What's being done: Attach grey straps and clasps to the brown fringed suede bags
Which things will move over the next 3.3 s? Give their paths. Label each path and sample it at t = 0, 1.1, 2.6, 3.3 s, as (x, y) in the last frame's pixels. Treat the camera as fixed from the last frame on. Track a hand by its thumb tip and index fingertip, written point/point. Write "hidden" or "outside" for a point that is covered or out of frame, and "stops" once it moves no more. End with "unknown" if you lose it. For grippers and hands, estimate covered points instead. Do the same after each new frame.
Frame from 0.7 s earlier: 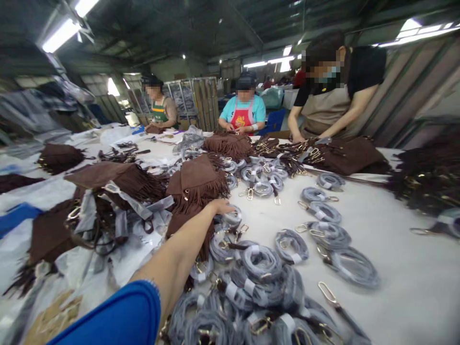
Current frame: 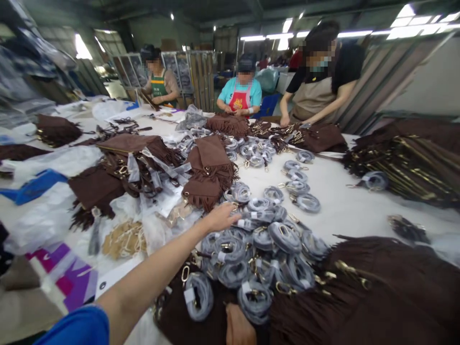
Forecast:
coiled grey strap with gold clasps: (198, 295) (183, 317) outside outside
brown fringed suede bag with gold zipper: (205, 311) outside outside outside
left hand: (240, 218)/(240, 211) (184, 308)/(189, 290) outside/(187, 344) outside

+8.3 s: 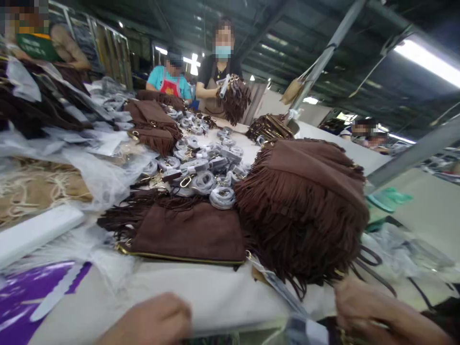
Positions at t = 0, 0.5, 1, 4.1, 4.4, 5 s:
coiled grey strap with gold clasps: hidden (260, 302) hidden (245, 313) (245, 313) (236, 286)

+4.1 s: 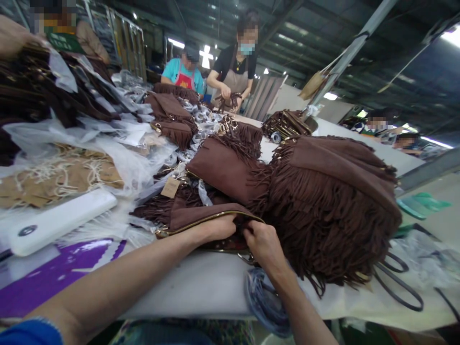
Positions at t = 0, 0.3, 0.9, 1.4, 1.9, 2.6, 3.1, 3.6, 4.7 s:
coiled grey strap with gold clasps: (266, 301) (266, 301) (260, 276) (259, 272) (259, 273) (259, 272) (257, 273) (257, 272) (256, 268)
right hand: (247, 229)/(242, 232) (249, 228)/(243, 229) (261, 203)/(257, 203) (270, 224)/(261, 224) (268, 225)/(263, 218) (269, 230)/(265, 228) (267, 233)/(265, 233) (261, 233)/(260, 233) (263, 291)/(259, 280)

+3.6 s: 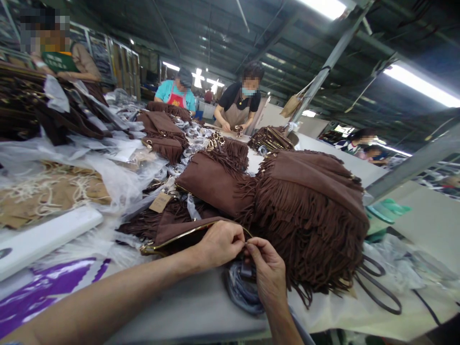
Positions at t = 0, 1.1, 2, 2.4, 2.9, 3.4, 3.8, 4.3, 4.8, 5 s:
brown fringed suede bag with gold zipper: (190, 233) (196, 237) (212, 247) (200, 258) (204, 258) (194, 242) (205, 254) (210, 254) (213, 266) (208, 268)
left hand: (240, 242)/(241, 250) (237, 247)/(242, 252) (180, 275)/(197, 263) (133, 279)/(148, 274) (134, 283)/(135, 281) (123, 265)/(124, 264) (109, 248)/(129, 235) (150, 258)/(150, 255) (155, 269)/(147, 280) (159, 272)/(155, 285)
right hand: (247, 245)/(246, 245) (251, 306)/(247, 294) (223, 279)/(207, 269) (230, 304)/(220, 293) (169, 303)/(156, 301) (161, 263)/(156, 263) (166, 251)/(169, 258) (167, 260)/(163, 270) (162, 283)/(165, 278) (161, 282)/(160, 286)

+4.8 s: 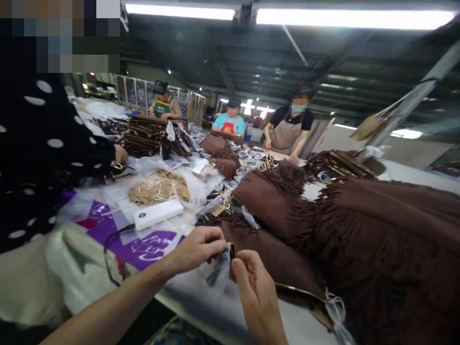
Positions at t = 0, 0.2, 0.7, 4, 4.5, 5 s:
brown fringed suede bag with gold zipper: (270, 264) (264, 264) (256, 253) (271, 239) (282, 237) (296, 235)
left hand: (225, 249)/(218, 256) (226, 253)/(222, 262) (214, 233)/(205, 242) (217, 251)/(220, 233) stops
right hand: (229, 261)/(227, 262) (227, 260)/(224, 266) (264, 263)/(268, 278) (298, 234)/(287, 232) unknown

